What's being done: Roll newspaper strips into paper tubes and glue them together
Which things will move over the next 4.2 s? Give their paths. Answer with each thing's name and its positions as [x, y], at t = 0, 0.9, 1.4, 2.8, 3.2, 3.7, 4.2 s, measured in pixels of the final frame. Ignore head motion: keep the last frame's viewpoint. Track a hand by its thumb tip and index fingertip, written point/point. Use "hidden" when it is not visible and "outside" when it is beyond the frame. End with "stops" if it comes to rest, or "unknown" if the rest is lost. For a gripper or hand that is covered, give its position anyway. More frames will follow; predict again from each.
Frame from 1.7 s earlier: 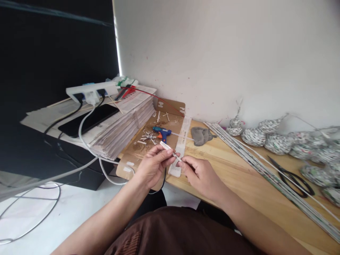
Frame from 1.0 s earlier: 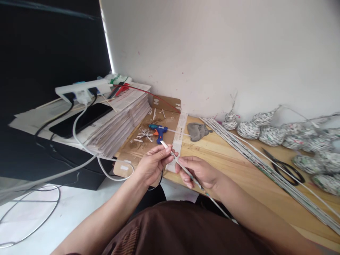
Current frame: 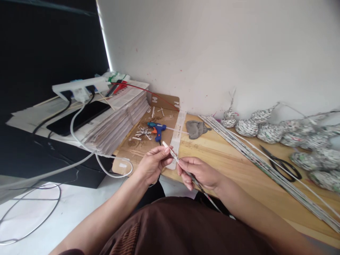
rolled newspaper tube: [195, 181] [202, 190] [204, 184] [195, 170] [197, 168] [198, 174] [216, 151]
left hand: [170, 150]/[169, 149] [173, 155]/[175, 151] [178, 154]/[178, 151] [175, 148]/[174, 148] [168, 145]/[167, 146] [169, 147]/[170, 146] [159, 150]/[159, 144]
right hand: [179, 160]/[180, 173] [185, 166]/[187, 179] [188, 164]/[190, 177] [193, 169]/[191, 181] [202, 169]/[200, 178] [202, 175]/[199, 186] [219, 157]/[215, 161]

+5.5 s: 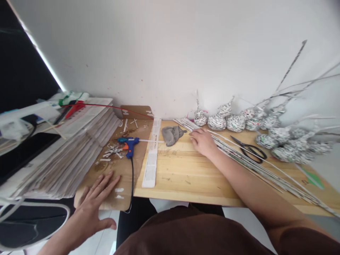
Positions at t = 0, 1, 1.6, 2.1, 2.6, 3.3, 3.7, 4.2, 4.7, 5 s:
newspaper strip with green-printed back: [152, 150] [152, 148] [154, 155] [131, 144] [186, 141] [186, 136] [185, 136] [186, 136] [185, 137] [181, 140]
newspaper strip with colour photo: hidden hidden [158, 192] [158, 189] [158, 189] [158, 189] [160, 187] [160, 184] [155, 186] [154, 188]
left hand: [117, 211]/[117, 178] [145, 173]/[148, 171] [137, 180]/[137, 177] [93, 144]/[96, 144] [162, 155]/[160, 142] [163, 146]/[163, 146] [164, 150]/[161, 149] [164, 150]/[159, 144] [160, 146]/[160, 145] [164, 142]/[163, 138]
right hand: [191, 138]/[189, 135] [164, 152]/[160, 152] [162, 161]/[155, 154] [166, 143]/[167, 146] [179, 127]/[178, 133] [183, 124]/[180, 131] [180, 127]/[180, 127] [179, 128]/[180, 128] [179, 127]/[180, 130] [175, 134]/[181, 136]

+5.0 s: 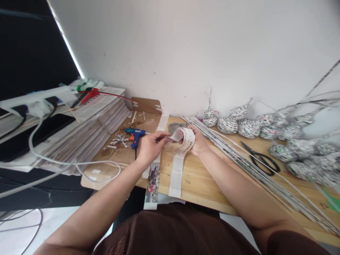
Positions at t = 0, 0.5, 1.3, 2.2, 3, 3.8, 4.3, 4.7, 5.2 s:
newspaper strip with green-printed back: [186, 139] [180, 143] [202, 141] [192, 139] [197, 139] [201, 137] [167, 185] [142, 172] [124, 172]
newspaper strip with colour photo: [153, 181] [154, 179] [146, 148] [168, 152] [158, 150] stops
left hand: [169, 138]/[169, 134] [163, 134]/[164, 132] [138, 106]/[139, 99] [176, 125]/[178, 126] [172, 150]/[170, 146] [168, 114]/[169, 122] [158, 113]/[153, 101] [153, 122]/[150, 108] [130, 108]/[119, 88]
right hand: [181, 132]/[187, 134] [179, 134]/[181, 131] [207, 118]/[206, 120] [192, 127]/[194, 126] [202, 123]/[203, 123] [204, 120]/[201, 123] [177, 175]/[160, 180] [158, 211]/[128, 196] [162, 178]/[163, 169]

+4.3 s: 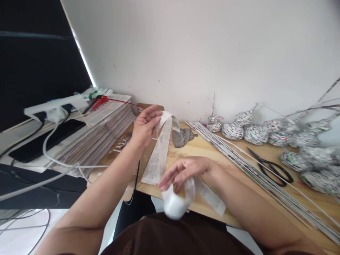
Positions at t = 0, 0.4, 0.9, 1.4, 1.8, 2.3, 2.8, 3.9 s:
newspaper strip with green-printed back: [169, 191] [144, 177] [127, 176] [127, 172] [125, 147] [154, 170] [175, 171] [176, 173]
left hand: [161, 119]/[157, 108] [157, 128]/[154, 114] [135, 114]/[125, 96] [131, 116]/[122, 98] [125, 101]/[111, 63] [157, 160]/[155, 147] [168, 186]/[170, 174] [187, 144]/[188, 137]
right hand: [178, 182]/[162, 186] [158, 217]/[130, 201] [165, 184]/[165, 175] [167, 214]/[160, 214] [164, 226]/[148, 224] [171, 184]/[159, 179] [175, 141]/[168, 147] [184, 138]/[178, 132]

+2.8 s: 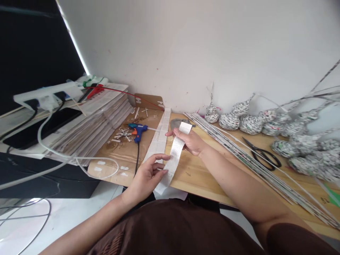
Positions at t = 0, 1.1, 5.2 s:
left hand: [168, 170]/[170, 160] [186, 132]/[187, 126] [178, 121]/[180, 123]
right hand: [174, 128]/[167, 135] [183, 127]/[177, 122] [179, 132]/[177, 129]

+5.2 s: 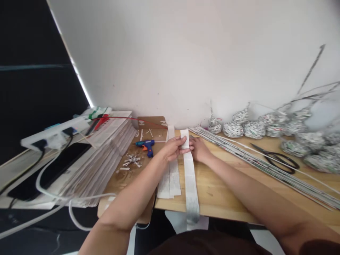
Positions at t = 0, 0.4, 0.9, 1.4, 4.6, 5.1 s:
newspaper strip with green-printed back: [191, 181] [190, 184] [192, 180] [196, 182] [208, 179] [208, 179]
crumpled grey cloth: hidden hidden [182, 137] [189, 146] stops
left hand: [187, 138]/[189, 139] [191, 146]/[193, 148] [187, 142]/[188, 142] [192, 153]/[190, 139] [194, 142]/[189, 144] [194, 157]/[191, 141]
right hand: [188, 148]/[185, 145] [189, 147]/[189, 150] [191, 138]/[190, 141] [197, 136]/[194, 136] [202, 131]/[200, 133] [202, 131]/[199, 134]

